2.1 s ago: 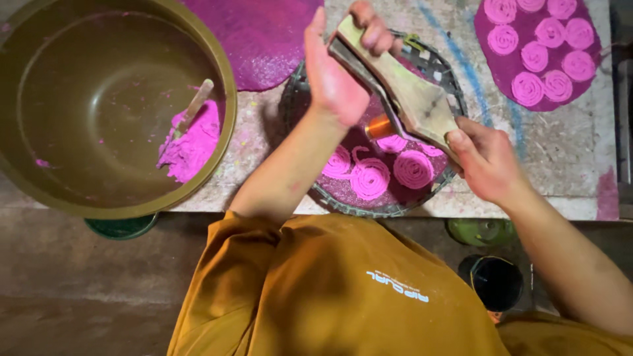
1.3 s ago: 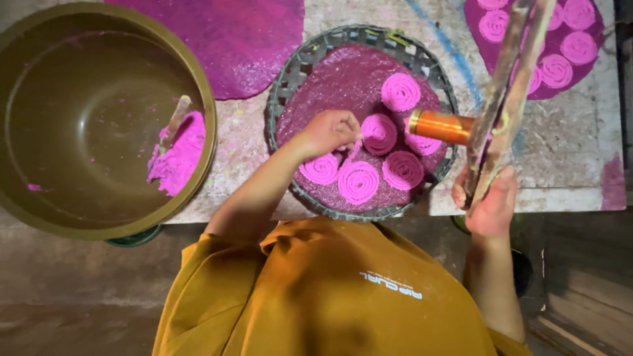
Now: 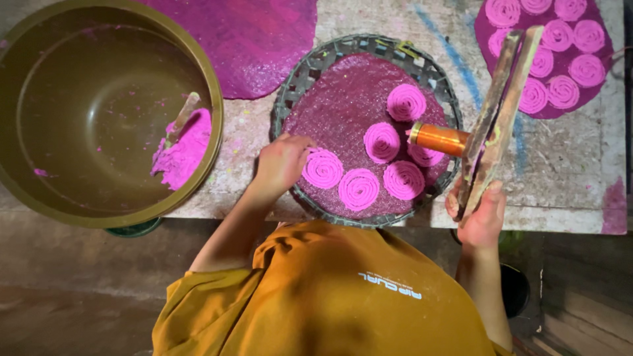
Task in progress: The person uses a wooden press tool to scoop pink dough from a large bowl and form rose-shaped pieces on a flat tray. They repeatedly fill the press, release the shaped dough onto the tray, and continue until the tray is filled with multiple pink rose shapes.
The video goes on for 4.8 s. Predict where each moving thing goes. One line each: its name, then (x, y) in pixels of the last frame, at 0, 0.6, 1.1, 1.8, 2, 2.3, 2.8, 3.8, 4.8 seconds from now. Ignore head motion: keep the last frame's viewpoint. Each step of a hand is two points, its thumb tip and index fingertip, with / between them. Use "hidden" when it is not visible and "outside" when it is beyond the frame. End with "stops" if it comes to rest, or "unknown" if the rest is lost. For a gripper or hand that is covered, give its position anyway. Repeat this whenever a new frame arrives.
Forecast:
wooden dough press with copper nozzle: (485, 136) (490, 137) (483, 129) (98, 311) (43, 320) outside (15, 229) outside (42, 171)
small wooden spatula: (183, 117) (183, 117) (183, 117) (183, 117) (183, 117) (183, 117) hidden hidden (100, 164)
left hand: (306, 150)/(311, 146) (306, 143)/(308, 138) (128, 176)/(120, 173) (92, 279)/(100, 238) (0, 272)/(22, 222) outside outside/(31, 223) (26, 190)/outside (61, 189)/(10, 143)
right hand: (501, 185)/(459, 183) (503, 184)/(461, 184) (496, 175)/(461, 170) (128, 329)/(122, 270) (55, 353)/(83, 298) (7, 347)/(63, 305) outside (169, 202)/(175, 196) (65, 183)/(73, 171)

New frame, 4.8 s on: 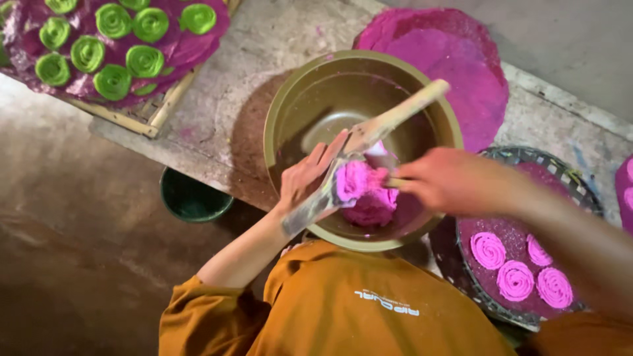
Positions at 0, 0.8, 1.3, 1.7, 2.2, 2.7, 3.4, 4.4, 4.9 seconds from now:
wooden dough press with copper nozzle: (346, 168) (334, 161) (335, 155) (317, 138) (275, 116) (306, 108) (370, 141) (564, 285) outside
small wooden spatula: (388, 182) (401, 193) (397, 186) (372, 156) (370, 135) (367, 150) (390, 181) stops
round woven tray with purple liner: (529, 235) (529, 235) (529, 235) (529, 235) (529, 235) (529, 235) (529, 235) (529, 235) (525, 223)
left hand: (348, 188)/(338, 137) (341, 185)/(341, 142) (350, 175)/(350, 129) (328, 160)/(309, 102) (309, 127)/(298, 101) (321, 122)/(305, 76) (352, 184)/(361, 173) (553, 313)/(550, 299) (487, 181)/(486, 163)
right hand: (407, 197)/(392, 184) (383, 201)/(381, 186) (372, 183)/(374, 174) (447, 187)/(425, 163) (450, 181)/(419, 135) (384, 176)/(379, 153) (454, 168)/(453, 135) outside/(575, 284) outside/(607, 288)

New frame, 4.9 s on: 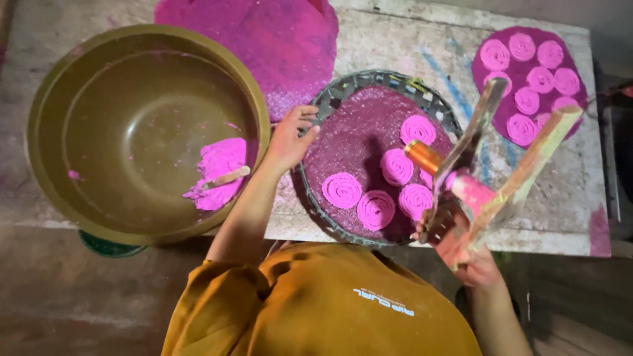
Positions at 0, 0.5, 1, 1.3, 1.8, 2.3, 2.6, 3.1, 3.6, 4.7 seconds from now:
wooden dough press with copper nozzle: (475, 188) (428, 165) (365, 165) (378, 156) (369, 145) (373, 141) (361, 150) (362, 131) (396, 152) (436, 141)
left hand: (316, 133)/(312, 114) (314, 170)/(293, 144) (296, 103)/(341, 73) (309, 95)/(328, 91) (300, 80)/(318, 81) (305, 74)/(326, 75) (289, 78)/(308, 81) (294, 56)/(316, 61) (328, 74)/(350, 79) (325, 160)/(332, 145)
right hand: (463, 257)/(438, 203) (447, 214)/(413, 191) (422, 195)/(380, 211) (422, 182)/(401, 206) (411, 176)/(399, 195) (418, 175)/(406, 201) (404, 181)/(394, 212) (404, 167)/(393, 190) (444, 186)/(430, 218) (462, 182)/(428, 181)

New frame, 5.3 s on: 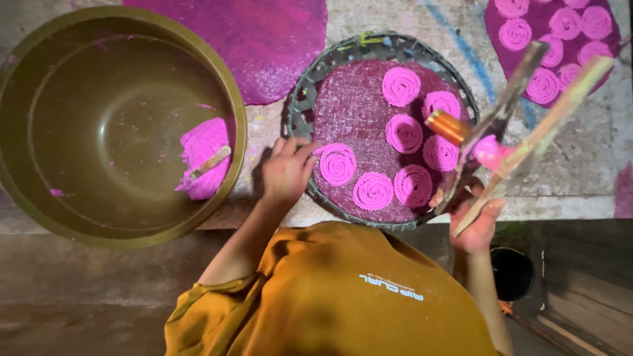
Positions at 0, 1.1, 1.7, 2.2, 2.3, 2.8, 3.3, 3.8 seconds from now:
wooden dough press with copper nozzle: (494, 150) (409, 138) (353, 136) (360, 129) (358, 122) (367, 125) (344, 141) (338, 115)
left hand: (312, 161)/(314, 148) (278, 116)/(304, 86) (264, 83)/(286, 90) (259, 73)/(287, 81) (259, 60)/(288, 68) (269, 64)/(298, 71) (242, 76)/(275, 85) (239, 43)/(272, 54)
right hand: (501, 204)/(468, 184) (452, 171)/(412, 170) (390, 155)/(395, 175) (401, 148)/(403, 159) (397, 142)/(397, 149) (411, 147)/(413, 171) (391, 157)/(392, 188) (380, 138)/(380, 154)

